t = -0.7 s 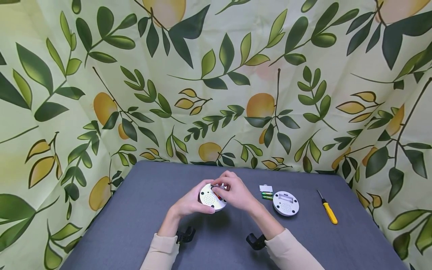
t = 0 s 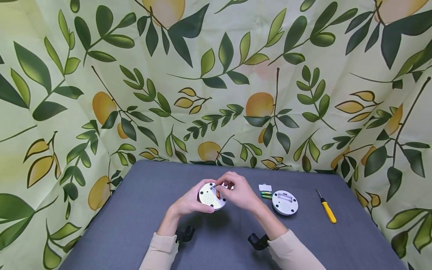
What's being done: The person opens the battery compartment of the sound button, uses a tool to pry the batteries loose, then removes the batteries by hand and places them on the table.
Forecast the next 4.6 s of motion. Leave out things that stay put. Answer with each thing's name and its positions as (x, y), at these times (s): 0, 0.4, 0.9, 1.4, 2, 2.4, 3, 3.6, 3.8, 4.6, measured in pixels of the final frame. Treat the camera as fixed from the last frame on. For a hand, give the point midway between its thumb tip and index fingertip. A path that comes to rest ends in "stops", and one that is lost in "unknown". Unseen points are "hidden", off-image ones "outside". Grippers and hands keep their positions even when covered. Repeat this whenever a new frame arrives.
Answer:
red and gold battery: (218, 194) (220, 193) (222, 192) (227, 189) (228, 189) (228, 190) stops
right hand: (218, 189) (223, 188) (229, 191) (234, 190) (235, 188) (234, 190) (234, 195) (233, 195) (235, 193) (232, 188)

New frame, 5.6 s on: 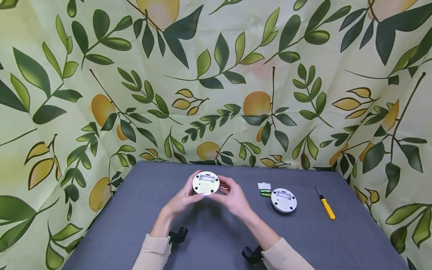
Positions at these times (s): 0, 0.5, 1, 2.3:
round white sound button: (206, 184) (204, 182) (201, 186) (200, 194)
left hand: (203, 184) (200, 183) (197, 189) (196, 196)
right hand: (215, 187) (213, 183) (209, 188) (218, 200)

